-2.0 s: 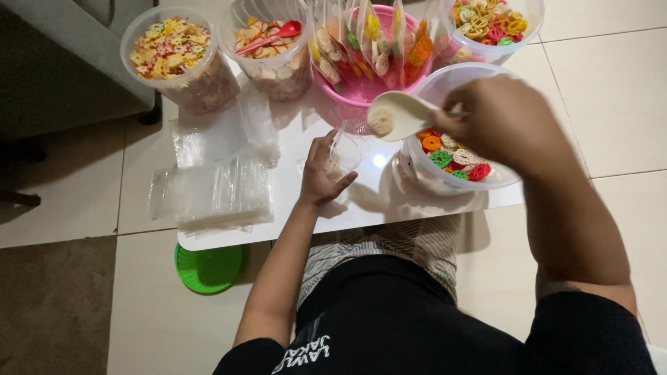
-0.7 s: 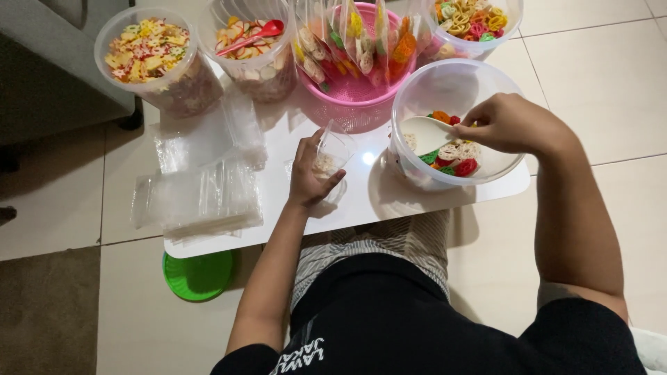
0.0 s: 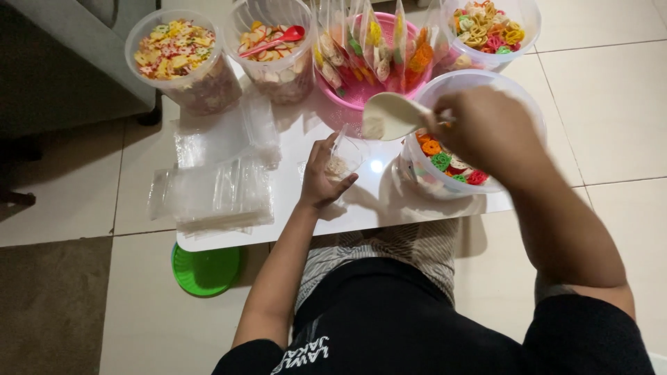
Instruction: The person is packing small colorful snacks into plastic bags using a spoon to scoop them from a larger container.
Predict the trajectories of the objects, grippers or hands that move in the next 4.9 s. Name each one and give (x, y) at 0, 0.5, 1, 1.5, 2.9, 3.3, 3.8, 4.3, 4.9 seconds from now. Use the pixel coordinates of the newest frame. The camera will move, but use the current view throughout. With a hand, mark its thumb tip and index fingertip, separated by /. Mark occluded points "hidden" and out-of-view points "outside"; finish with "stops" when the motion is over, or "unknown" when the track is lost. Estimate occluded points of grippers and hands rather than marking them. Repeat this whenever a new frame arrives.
white plastic spoon: (409, 116) (480, 95) (453, 151) (467, 133) (456, 155) (456, 154) (453, 153) stops
clear zip bag with snacks: (342, 159) (340, 160) (344, 159) (345, 158) (298, 151) (299, 151) (300, 152) (300, 153) (316, 170)
left hand: (357, 175)/(338, 133) (356, 175)/(337, 133) (357, 174)/(339, 131) (357, 173)/(339, 132) (248, 136)/(321, 106) (250, 137)/(323, 107) (251, 138)/(326, 109) (252, 146)/(324, 112) (264, 151)/(332, 122)
right hand: (427, 124)/(431, 126) (489, 105)/(507, 104) (457, 154)/(468, 154) (480, 136)/(495, 152) (466, 155)/(482, 163) (465, 154)/(482, 162) (463, 154)/(477, 161) (454, 129)/(459, 119) (332, 188)/(330, 186)

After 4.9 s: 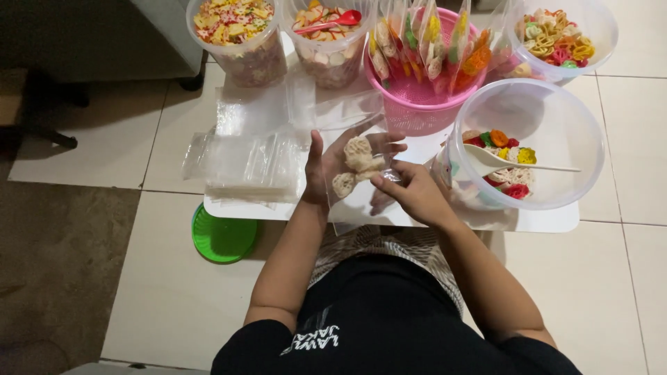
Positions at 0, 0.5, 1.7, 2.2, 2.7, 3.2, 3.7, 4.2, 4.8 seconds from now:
clear zip bag with snacks: (356, 158) (363, 150) (375, 156) (368, 149) (376, 156) (381, 168) (385, 169) (386, 169) (382, 179)
left hand: (310, 130)/(381, 113) (363, 155)/(370, 131) (360, 134)/(383, 133) (352, 127)/(372, 141) (365, 137)/(379, 143) (375, 138)/(394, 152) (377, 142)/(386, 160) (367, 134)/(392, 149) (380, 140)/(396, 160)
right hand: (369, 179)/(366, 177) (366, 165)/(362, 158) (375, 184)/(367, 170) (374, 188)/(362, 182) (372, 186)/(364, 173) (381, 178)/(377, 172) (381, 183)/(372, 176) (377, 185)/(369, 180) (376, 204)/(368, 186)

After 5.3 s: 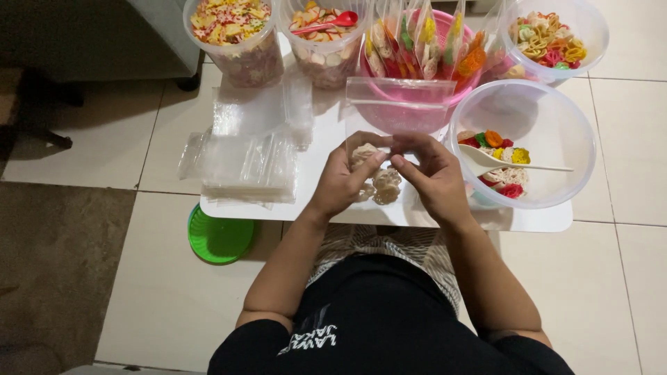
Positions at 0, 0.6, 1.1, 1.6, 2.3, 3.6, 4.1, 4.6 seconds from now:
clear zip bag with snacks: (390, 144) (370, 126) (387, 136) (375, 143) (371, 140) (387, 162) (385, 169) (381, 165)
left hand: (385, 155)/(388, 143) (355, 134)/(370, 130) (370, 150)/(381, 121) (355, 135)/(374, 140) (370, 141)/(343, 119) (393, 193)/(383, 121) (393, 209)/(389, 136) (397, 193)/(386, 128)
right hand: (393, 157)/(395, 134) (388, 170)/(378, 161) (394, 167)/(382, 161) (387, 172)/(376, 166) (385, 176)/(383, 162) (384, 181)/(394, 167) (386, 176)/(386, 175) (496, 148)/(514, 136)

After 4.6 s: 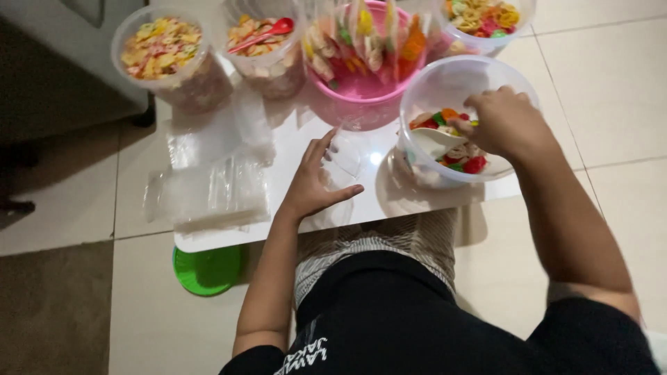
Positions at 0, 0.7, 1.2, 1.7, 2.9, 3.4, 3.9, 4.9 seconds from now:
white plastic spoon: (450, 142) (479, 142) (456, 132) (468, 123) (468, 127) (472, 125) (477, 117) (471, 122)
yellow round cracker: hidden hidden (423, 144) (429, 132) (438, 125) (448, 125) (448, 121) (445, 116)
green round cracker: hidden hidden (417, 134) (428, 120) (436, 111) (445, 111) (445, 109) (419, 125)
right hand: (447, 126)/(463, 111) (498, 133)/(508, 137) (468, 133)/(479, 137) (487, 126)/(491, 138) (489, 128)/(491, 147) (494, 126)/(495, 143) (500, 119)/(499, 135) (493, 122)/(495, 139)

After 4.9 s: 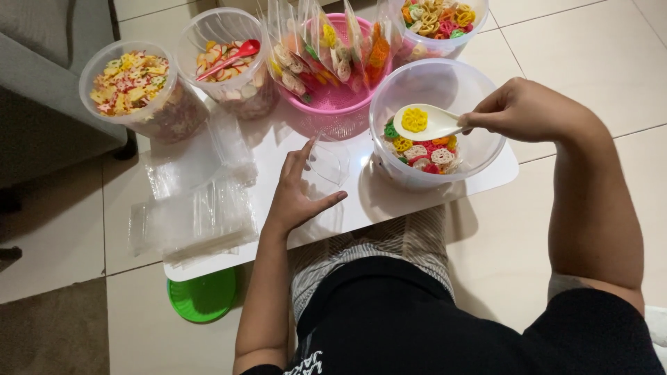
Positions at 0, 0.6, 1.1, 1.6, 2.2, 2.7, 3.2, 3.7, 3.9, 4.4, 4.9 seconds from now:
white plastic spoon: (441, 123) (383, 139) (444, 88) (412, 124) (419, 123) (399, 132) (435, 101) (415, 140) (416, 148) (430, 126) (403, 137)
yellow round cracker: (415, 120) (352, 145) hidden hidden hidden hidden hidden hidden hidden hidden hidden
green round cracker: (392, 131) (392, 131) (392, 131) (398, 118) (386, 125) (362, 138) (306, 192) (308, 191) (310, 190) (308, 191) (318, 195)
white round cracker: hidden hidden hidden hidden hidden hidden hidden hidden (391, 131) (399, 131) (370, 144)
left hand: (344, 196)/(315, 137) (354, 196)/(315, 132) (351, 196)/(311, 134) (350, 194)/(307, 128) (349, 193)/(308, 131) (354, 194)/(314, 131) (349, 194)/(307, 134) (351, 195)/(305, 129) (351, 194)/(307, 128) (349, 193)/(308, 132) (358, 198)/(319, 135)
right hand: (461, 121)/(465, 137) (401, 143)/(426, 164) (462, 96)/(474, 99) (429, 128)/(437, 131) (434, 125)/(443, 129) (417, 135)/(428, 144) (449, 109)/(463, 111) (426, 141)/(437, 139) (426, 148)/(437, 146) (447, 127)/(458, 135) (420, 138)/(440, 151)

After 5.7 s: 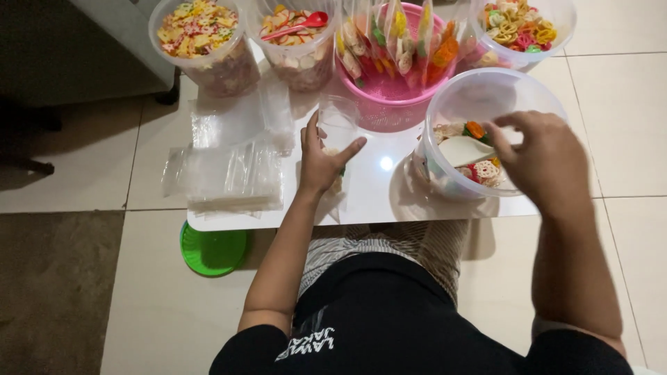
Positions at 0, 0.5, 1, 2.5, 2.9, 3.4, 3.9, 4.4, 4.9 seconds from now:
clear zip bag with snacks: (336, 146) (326, 152) (347, 152) (352, 144) (353, 145) (351, 147) (349, 147) stops
large clear tub of colorful round crackers: (489, 135) (514, 134) (528, 129) stops
yellow round cracker: hidden (326, 162) (347, 163) (344, 152) (348, 153) (344, 159) (344, 159) (341, 154) (340, 160)
green round cracker: (342, 170) (334, 153) (358, 155) (363, 148) (368, 152) (367, 153) (363, 153) (361, 152) (355, 150)
left hand: (361, 141)/(317, 111) (340, 118)/(293, 116) (362, 132)/(315, 117) (355, 165)/(356, 148) (351, 157)/(356, 147) (341, 149)/(352, 144) (340, 148)/(349, 143) stops
right hand: (485, 134)/(490, 133) (461, 164)/(470, 143) (356, 186)/(355, 155) (349, 177)/(354, 169) (349, 176)/(355, 172) (349, 177)/(355, 175) (347, 167)/(360, 175) (373, 157)/(366, 160) (362, 154)/(365, 152)

